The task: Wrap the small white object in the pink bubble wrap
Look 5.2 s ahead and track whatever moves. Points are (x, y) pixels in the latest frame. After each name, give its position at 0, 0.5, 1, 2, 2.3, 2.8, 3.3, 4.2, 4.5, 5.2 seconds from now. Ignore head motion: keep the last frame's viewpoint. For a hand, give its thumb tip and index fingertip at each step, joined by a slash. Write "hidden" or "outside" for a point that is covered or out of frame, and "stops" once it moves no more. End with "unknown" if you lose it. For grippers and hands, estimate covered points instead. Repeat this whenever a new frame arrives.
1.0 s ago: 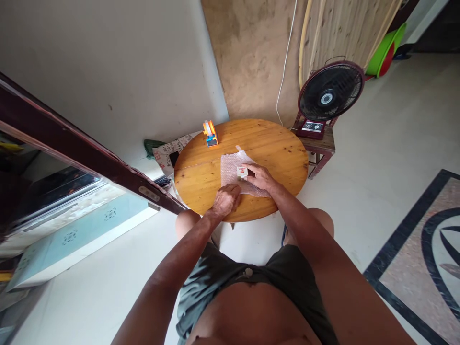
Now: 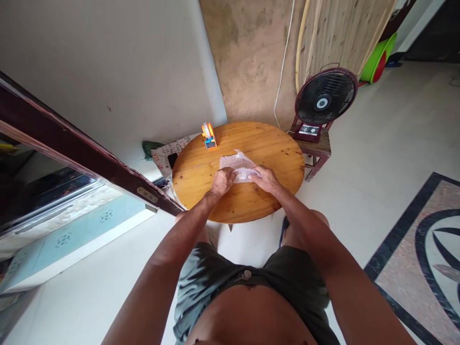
left hand: (236, 172)/(235, 177) (233, 169)/(233, 172) (246, 189)/(247, 176) (247, 190)/(250, 177) (252, 188)/(250, 177) (255, 188)/(251, 174) (247, 183)/(247, 172) (247, 179)/(247, 168) (249, 176)/(246, 167) (249, 175)/(246, 164)
right hand: (249, 176)/(249, 173) (252, 172)/(255, 174) (253, 172)/(252, 172) (252, 172)/(256, 173) (252, 171)/(256, 173) (250, 175)/(251, 173) (252, 172)/(252, 171) (254, 171)/(254, 158) (251, 173)/(256, 160) (252, 174)/(254, 172)

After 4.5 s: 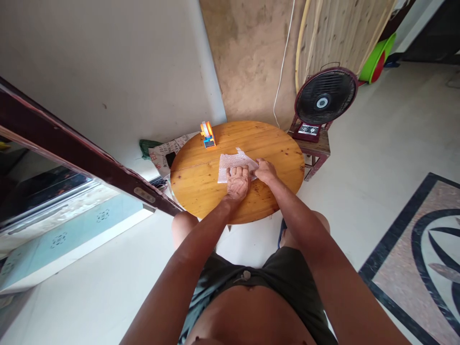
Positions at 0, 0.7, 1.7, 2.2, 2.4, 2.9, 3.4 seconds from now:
left hand: (249, 176)/(246, 166) (249, 175)/(246, 164) (241, 170)/(244, 162) (236, 169)/(237, 160) (235, 169)/(239, 161) (230, 171)/(231, 160) (228, 181)/(217, 170)
right hand: (250, 172)/(255, 160) (251, 174)/(253, 172) (241, 165)/(241, 164) (240, 165)/(238, 160) (240, 169)/(236, 165) (241, 171)/(236, 172) (242, 172)/(236, 172)

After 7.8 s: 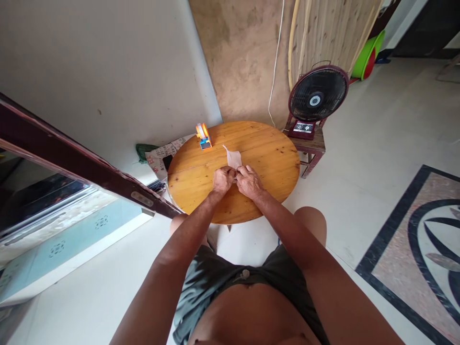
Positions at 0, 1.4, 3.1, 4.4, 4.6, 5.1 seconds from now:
left hand: (233, 171)/(235, 176) (238, 181)/(240, 172) stops
right hand: (236, 178)/(233, 177) (241, 168)/(237, 168) unknown

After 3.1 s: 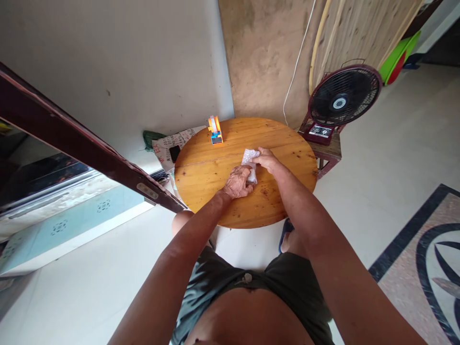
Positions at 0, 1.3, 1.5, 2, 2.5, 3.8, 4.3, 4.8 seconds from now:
pink bubble wrap sheet: (250, 164) (248, 164) (249, 165) (248, 169) (248, 175) stops

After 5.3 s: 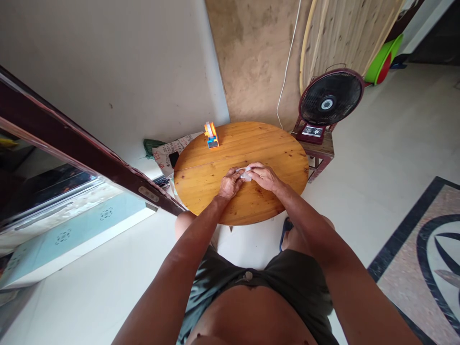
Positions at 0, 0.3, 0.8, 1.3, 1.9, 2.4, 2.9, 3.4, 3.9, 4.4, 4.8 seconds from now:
left hand: (244, 179)/(245, 171) (244, 179)/(245, 171) (245, 180)/(245, 170) (244, 179)/(244, 170) (246, 182)/(236, 162) (235, 172)/(238, 170) (246, 190)/(240, 170) (246, 191)/(240, 171) (244, 188)/(241, 175) (242, 186)/(241, 177) (237, 185)/(234, 169)
right hand: (249, 174)/(245, 174) (247, 175)/(244, 175) (247, 178)/(245, 174) (248, 178)/(245, 172) (249, 181)/(248, 159) (246, 180)/(246, 166) (244, 190)/(242, 171) (250, 187)/(245, 169) (254, 181)/(250, 167) (256, 174)/(255, 165) (249, 187)/(247, 172)

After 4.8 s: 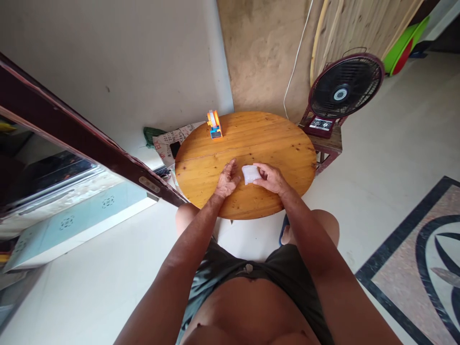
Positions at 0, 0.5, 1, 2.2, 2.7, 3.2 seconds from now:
right hand: (253, 181)/(252, 165) (261, 167)/(260, 160) (249, 180)/(250, 162) (258, 170)/(252, 162) (257, 166)/(253, 161) (253, 172)/(248, 165)

